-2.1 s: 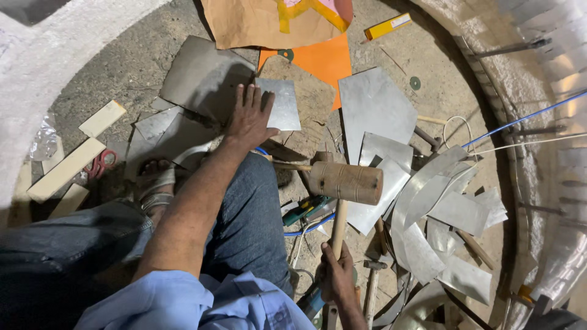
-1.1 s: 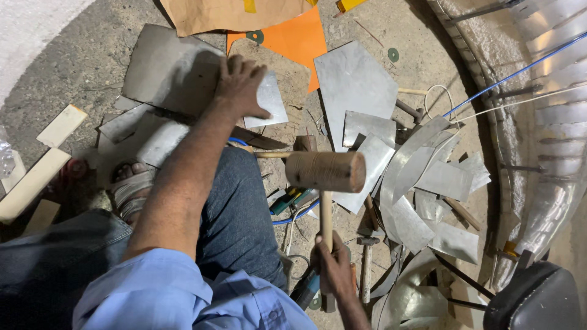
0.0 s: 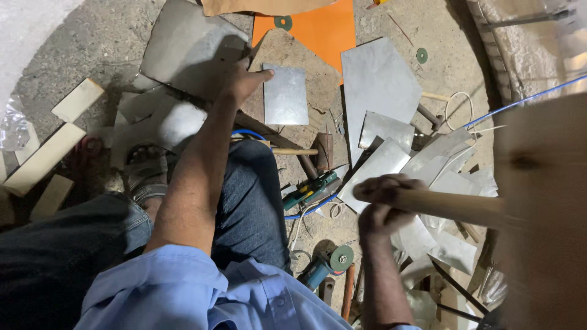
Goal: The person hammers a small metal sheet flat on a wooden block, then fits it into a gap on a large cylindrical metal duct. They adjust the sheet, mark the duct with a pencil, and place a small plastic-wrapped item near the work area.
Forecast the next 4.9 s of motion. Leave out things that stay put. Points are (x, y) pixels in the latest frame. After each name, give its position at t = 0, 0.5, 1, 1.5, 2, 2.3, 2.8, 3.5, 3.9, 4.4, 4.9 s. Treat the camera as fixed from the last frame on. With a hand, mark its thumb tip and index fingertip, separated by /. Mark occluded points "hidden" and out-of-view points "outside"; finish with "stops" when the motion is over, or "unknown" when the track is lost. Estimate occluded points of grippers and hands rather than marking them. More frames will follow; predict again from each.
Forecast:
wooden mallet: (537, 215) (344, 146) (535, 169) (543, 60) (383, 42) (437, 69) (343, 111) (306, 175) (317, 175) stops
small rectangular metal sheet: (285, 95) (282, 98) (282, 100) (285, 100) (283, 96) (282, 95) (276, 92) (173, 56) (152, 52) (157, 50) (147, 60)
wooden block: (298, 89) (298, 89) (298, 89) (298, 89) (298, 89) (298, 89) (298, 89) (298, 89) (234, 88) (286, 103) (291, 111)
left hand: (279, 71)/(252, 55) (272, 98)/(245, 69) (267, 114)/(223, 86) (274, 107)/(221, 80) (271, 103)/(216, 79) (272, 106)/(229, 88) (267, 109)/(214, 93) (158, 83)/(165, 90) (137, 82)/(148, 87) (139, 82)/(150, 82) (129, 91)/(141, 93)
right hand: (390, 184)/(398, 182) (323, 215)/(327, 214) (377, 155)/(395, 146) (400, 159)/(415, 147) (346, 148)/(353, 141) (342, 140)/(347, 131) (320, 186)/(318, 185) (305, 167)/(310, 145) (230, 106)/(225, 86) (278, 159)/(284, 143) (284, 77)/(299, 61)

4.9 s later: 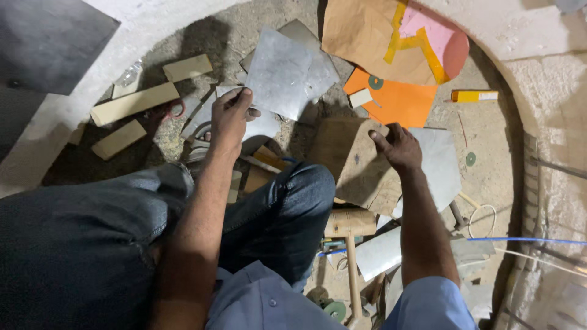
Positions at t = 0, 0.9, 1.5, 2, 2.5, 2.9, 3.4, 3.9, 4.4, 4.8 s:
wooden mallet: (350, 224) (350, 224) (350, 224) (345, 227) (393, 258) (408, 204) (412, 174) outside outside (475, 176)
small rectangular metal sheet: (278, 73) (280, 125) (310, 140) (337, 126) (359, 143) (356, 144) (353, 145) stops
wooden block: (358, 163) (362, 162) (382, 169) stops
left hand: (249, 91)/(255, 95) (259, 99)/(258, 99) (297, 110)/(288, 105) (338, 85)/(332, 98) (372, 101)/(355, 110) (356, 100)/(341, 114) (359, 102)/(352, 119) (356, 105)/(338, 117) (345, 104)/(329, 119) (349, 97)/(337, 114)
right hand: (371, 135)/(386, 126) (396, 140)/(405, 140) (316, 260)/(336, 246) (341, 266)/(348, 262) (367, 317)/(372, 306) (379, 251)/(372, 253) (400, 220)/(395, 213) (498, 299)/(489, 259) (474, 257)/(444, 235) (431, 230)/(411, 224)

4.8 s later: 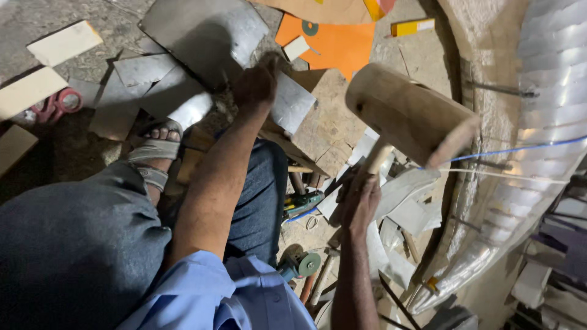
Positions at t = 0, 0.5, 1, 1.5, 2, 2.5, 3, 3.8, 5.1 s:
wooden mallet: (408, 117) (367, 154) (578, 267) (428, 140) (337, 109) (440, 139) (468, 149) (396, 125) (343, 146)
small rectangular metal sheet: (287, 102) (293, 106) (302, 109) (301, 111) (287, 113) (294, 111) (290, 103) (288, 96) (307, 101)
left hand: (273, 50)/(265, 72) (288, 57)/(276, 77) (294, 63)/(282, 85) (306, 25)/(285, 50) (285, 56)/(271, 81) (290, 60)/(277, 83) (280, 55)/(268, 77) (271, 36)/(264, 63) (314, 51)/(289, 75)
right hand: (374, 178)/(357, 175) (349, 197)/(337, 208) (524, 276)/(489, 220) (396, 187)/(376, 187) (333, 166)/(331, 166) (384, 176)/(375, 175) (390, 184)/(375, 177) (367, 185)/(348, 184) (322, 188)/(313, 191)

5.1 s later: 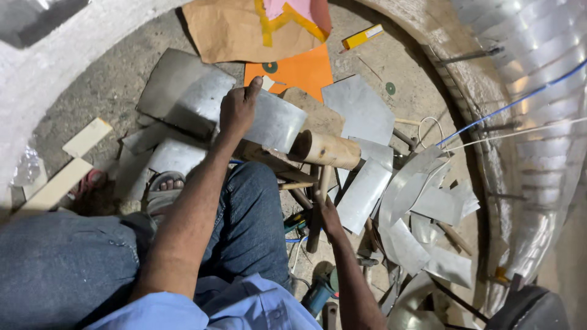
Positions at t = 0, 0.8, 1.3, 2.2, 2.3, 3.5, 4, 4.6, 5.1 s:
wooden mallet: (328, 151) (326, 148) (319, 170) (382, 115) (397, 120) (309, 141) (315, 140) (317, 126) (325, 145)
small rectangular metal sheet: (272, 120) (272, 114) (263, 125) (268, 120) (270, 120) (266, 112) (261, 121) (252, 128) (274, 108)
left hand: (260, 79)/(252, 105) (244, 89)/(254, 104) (245, 90)/(242, 100) (250, 83)/(247, 96) (253, 84)/(249, 95) (247, 84)/(244, 98) (243, 86)/(243, 96) (240, 92)/(237, 108) (257, 105)/(258, 112)
right hand: (319, 194)/(314, 200) (302, 199)/(300, 209) (309, 217)/(314, 219) (361, 181)/(348, 183) (361, 186)/(347, 180) (319, 183)/(314, 196) (319, 185)/(311, 199) (320, 169)/(313, 182) (326, 183)/(308, 193)

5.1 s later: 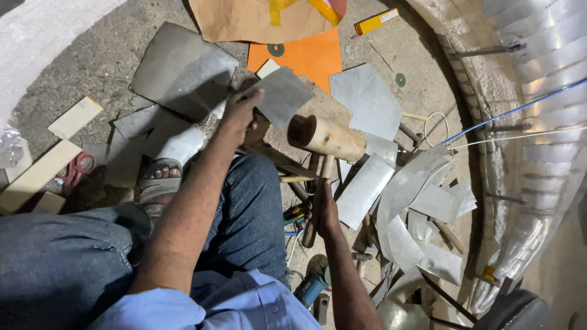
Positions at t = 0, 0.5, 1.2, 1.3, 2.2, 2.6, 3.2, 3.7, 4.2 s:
wooden mallet: (332, 140) (335, 161) (336, 161) (336, 162) (344, 146) (497, 198) (538, 184) (517, 120) (387, 113)
small rectangular metal sheet: (281, 96) (282, 123) (268, 117) (273, 119) (277, 117) (278, 116) (270, 115) (277, 115) (260, 115)
left hand: (263, 92)/(264, 99) (283, 137)/(277, 94) (263, 94)/(252, 103) (266, 96)/(253, 107) (256, 74)/(247, 101) (254, 78)/(249, 102) (244, 75)/(242, 101) (251, 70)/(249, 94) (229, 63)/(226, 90)
right hand: (331, 180)/(310, 189) (318, 206)/(316, 215) (320, 205)/(317, 215) (321, 205)/(319, 218) (333, 200)/(332, 208) (393, 209)/(370, 186) (432, 206)/(406, 174) (440, 184)/(399, 173) (371, 175)/(347, 177)

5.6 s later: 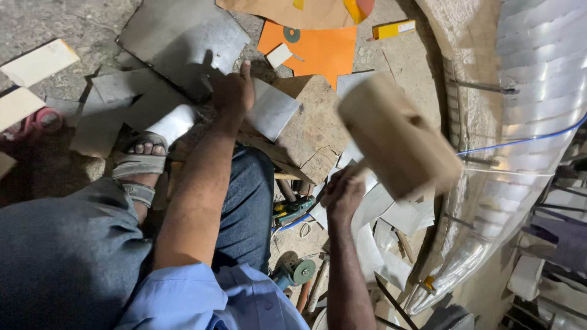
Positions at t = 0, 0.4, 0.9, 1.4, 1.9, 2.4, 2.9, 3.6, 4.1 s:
wooden mallet: (396, 140) (483, 141) (428, 144) (436, 158) (340, 163) (502, 210) (426, 142) (436, 134) (473, 128)
small rectangular metal sheet: (271, 108) (275, 107) (274, 104) (275, 103) (280, 106) (292, 116) (282, 117) (279, 118) (274, 114)
left hand: (246, 55)/(233, 83) (254, 57)/(245, 85) (250, 52)/(244, 80) (260, 48)/(246, 74) (274, 51)/(260, 75) (281, 72)/(268, 92) (279, 63)/(272, 67) (273, 82)/(265, 95) (265, 66)/(250, 93)
right hand: (354, 173)/(340, 170) (399, 185)/(374, 176) (377, 195)/(356, 187) (373, 198)/(353, 188) (324, 205)/(316, 218) (385, 217)/(380, 201) (374, 198)/(363, 197) (378, 186)/(364, 184) (399, 193)/(373, 180)

